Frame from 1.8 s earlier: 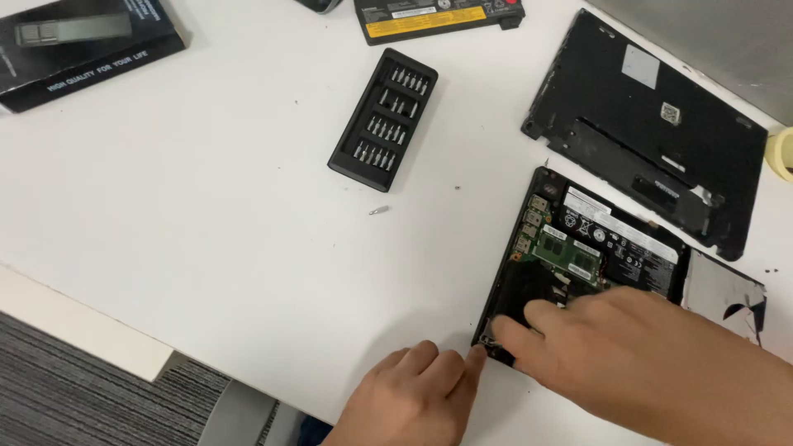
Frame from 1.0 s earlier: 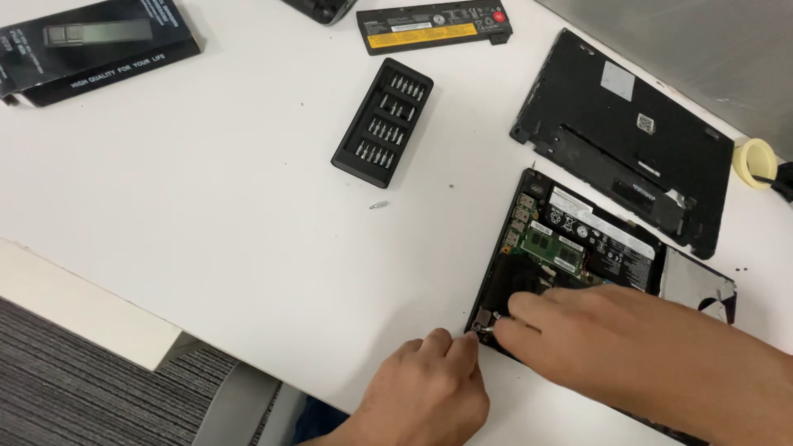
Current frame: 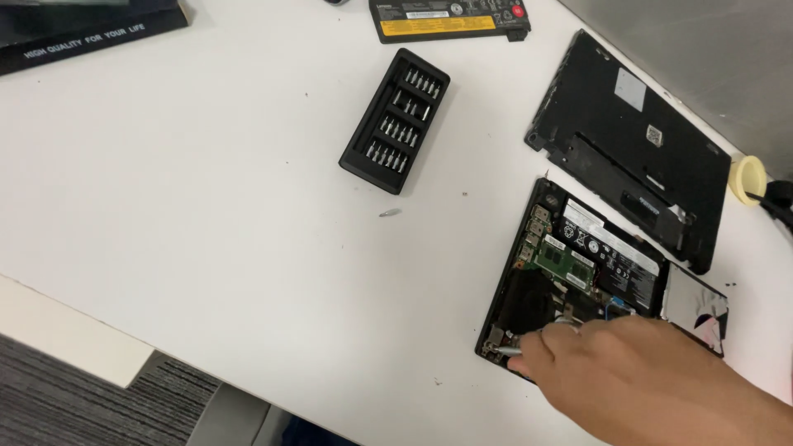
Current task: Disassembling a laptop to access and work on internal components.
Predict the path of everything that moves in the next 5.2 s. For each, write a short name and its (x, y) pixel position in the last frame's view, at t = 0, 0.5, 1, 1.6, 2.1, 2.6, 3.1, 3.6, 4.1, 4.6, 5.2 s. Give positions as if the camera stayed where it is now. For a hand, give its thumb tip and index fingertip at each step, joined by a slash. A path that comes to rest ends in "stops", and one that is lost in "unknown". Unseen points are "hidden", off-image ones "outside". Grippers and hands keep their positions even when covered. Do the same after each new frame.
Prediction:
silver precision screwdriver: (511, 351) (514, 349) (610, 375) outside outside (765, 415) (792, 377) outside outside outside outside
right hand: (582, 397)/(563, 360) (567, 409)/(560, 357) (611, 391)/(614, 374) outside outside (717, 364)/(716, 371) (789, 346)/outside (787, 342)/outside (770, 390)/outside (752, 392)/(772, 329) (776, 409)/(784, 335)

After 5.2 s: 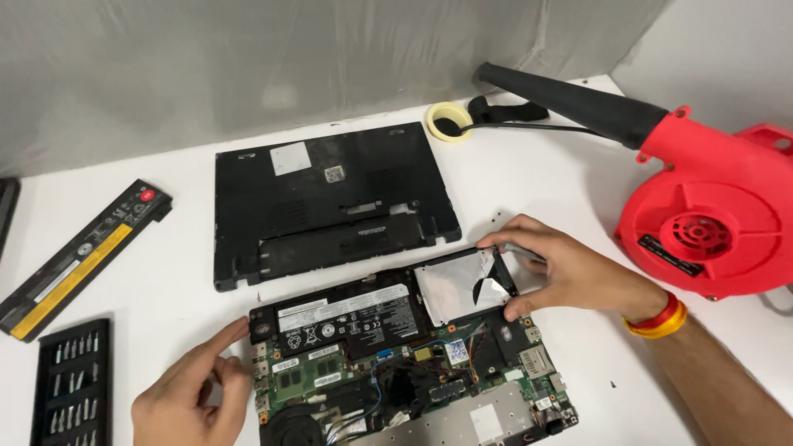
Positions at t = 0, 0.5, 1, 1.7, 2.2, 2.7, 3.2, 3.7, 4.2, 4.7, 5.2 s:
silver precision screwdriver: (523, 253) (536, 252) (532, 252) (545, 233) (369, 314) (305, 298) (298, 290) (306, 256) (256, 248) (297, 191) (328, 178)
left hand: (238, 360)/(240, 325) (192, 370)/(202, 327) (180, 375)/(189, 328) (207, 366)/(225, 316) (215, 374)/(205, 310) (203, 385)/(196, 308) (210, 379)/(192, 321) (154, 367)/(128, 326) outside (142, 356)/(144, 345) (194, 399)/(204, 396)
right hand: (506, 322)/(476, 252) (520, 321)/(480, 248) (532, 285)/(477, 249) (528, 252)/(496, 239) (328, 323)/(316, 297) (310, 314)/(276, 306) (295, 308)/(271, 296) (286, 280)/(280, 275) (255, 236)/(259, 261) (301, 168)/(301, 201) (331, 156)/(328, 189)

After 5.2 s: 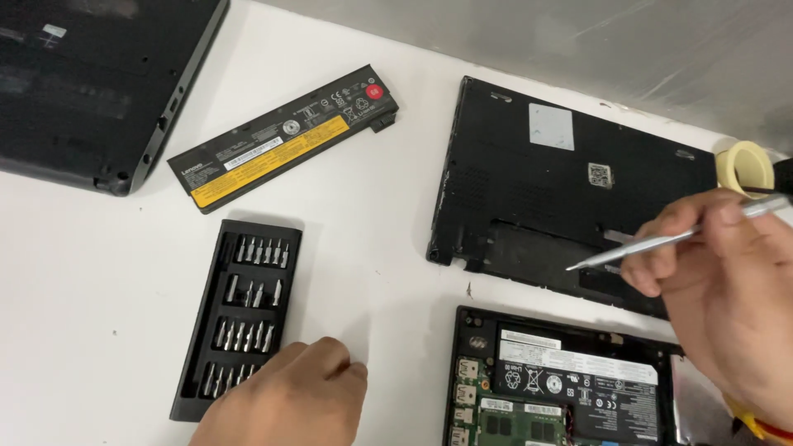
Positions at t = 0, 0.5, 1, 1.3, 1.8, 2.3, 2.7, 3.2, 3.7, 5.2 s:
silver precision screwdriver: (679, 235) outside outside (743, 369) (628, 368) (579, 396) (584, 391) (591, 386) (662, 351) outside
left hand: (341, 384)/(347, 379) (431, 395)/(429, 376) (472, 371)/(475, 356) (464, 359)/(467, 337) (462, 383)/(465, 368) (467, 354)/(469, 351) (471, 365)/(473, 355) (477, 369)/(473, 360) (482, 391)/(487, 370) (468, 407)/(482, 391)
right hand: (714, 212)/(663, 248) outside outside/(783, 415) (730, 364)/(725, 378) (634, 427)/(668, 413) outside/(621, 424) outside/(619, 418) outside/(630, 422) (645, 429)/(700, 405) outside/(757, 396)

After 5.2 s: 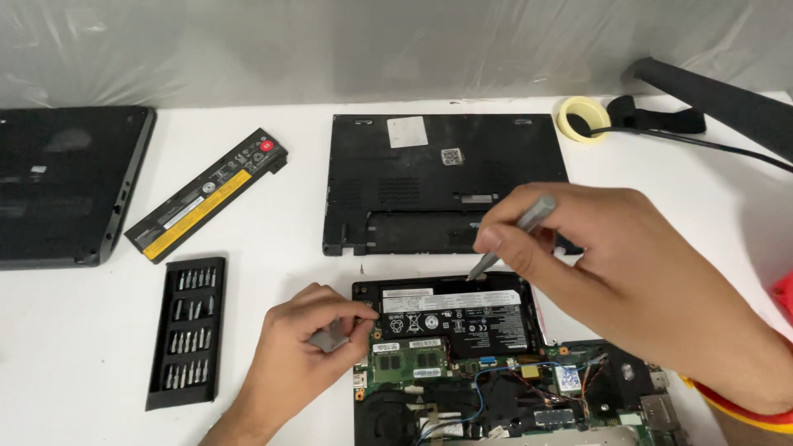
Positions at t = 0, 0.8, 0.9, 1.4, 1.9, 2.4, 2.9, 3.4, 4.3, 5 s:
silver precision screwdriver: (511, 238) (555, 258) (572, 262) (561, 270) (573, 269) (568, 275) (437, 292) (422, 298) (428, 290) (427, 290)
left hand: (363, 332)/(371, 317) (361, 339)/(362, 330) (360, 337)/(362, 324) (365, 335)/(372, 318) (369, 338)/(372, 322) (366, 338)/(375, 321) (345, 311)/(350, 294) (336, 306)/(344, 294) stops
right hand: (493, 236)/(488, 241) (545, 275)/(543, 257) (572, 277)/(567, 259) (564, 286)/(562, 273) (580, 285)/(576, 277) (571, 295)/(570, 287) (449, 307)/(446, 284) (421, 308)/(431, 293) (430, 299)/(433, 283) (428, 301)/(431, 286)

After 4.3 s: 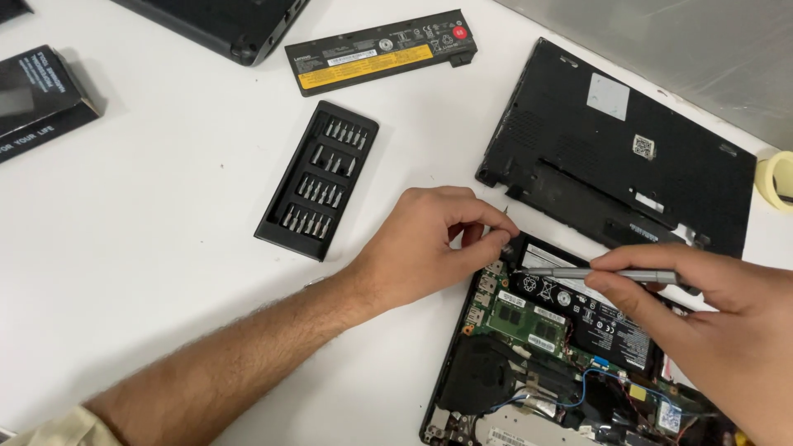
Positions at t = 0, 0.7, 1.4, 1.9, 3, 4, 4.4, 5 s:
silver precision screwdriver: (595, 274) (590, 273) (538, 269) (532, 273) (515, 280) (519, 280) (537, 280) (527, 272)
right hand: (598, 284)/(601, 270) (590, 285)/(592, 272) (648, 296)/(579, 259) (628, 295)/(582, 269) (613, 293)/(551, 266) (541, 302)/(570, 273) (597, 298)/(585, 271) (577, 293)/(560, 264)

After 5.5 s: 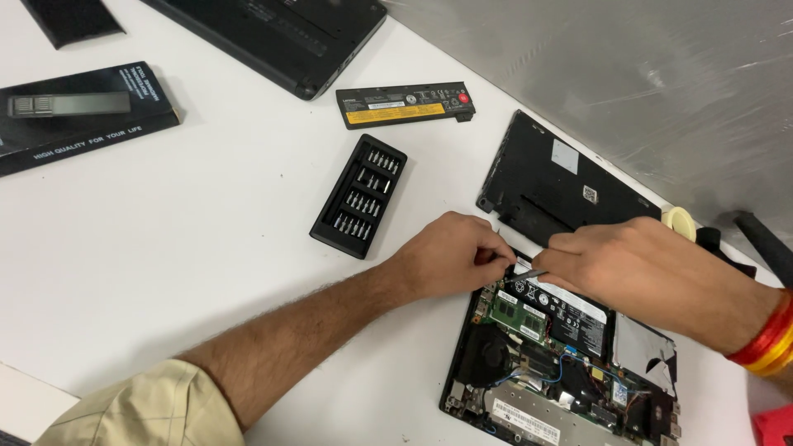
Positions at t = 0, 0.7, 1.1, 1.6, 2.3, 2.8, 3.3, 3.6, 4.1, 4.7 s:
left hand: (500, 271)/(508, 266) (511, 285)/(519, 270) (532, 289)/(518, 263) (530, 290)/(540, 261) (520, 266)/(522, 262) (525, 274)/(525, 274) (509, 281)/(508, 274) (504, 269)/(503, 270) (507, 265)/(506, 261) (509, 270)/(508, 265)
right hand: (573, 288)/(548, 271) (536, 281)/(556, 270) (534, 249)/(543, 230) (548, 258)/(535, 215) (559, 260)/(551, 230) (557, 265)/(552, 245) (553, 274)/(558, 248) (554, 278)/(558, 248) (555, 283)/(561, 254) (552, 280)/(562, 255)

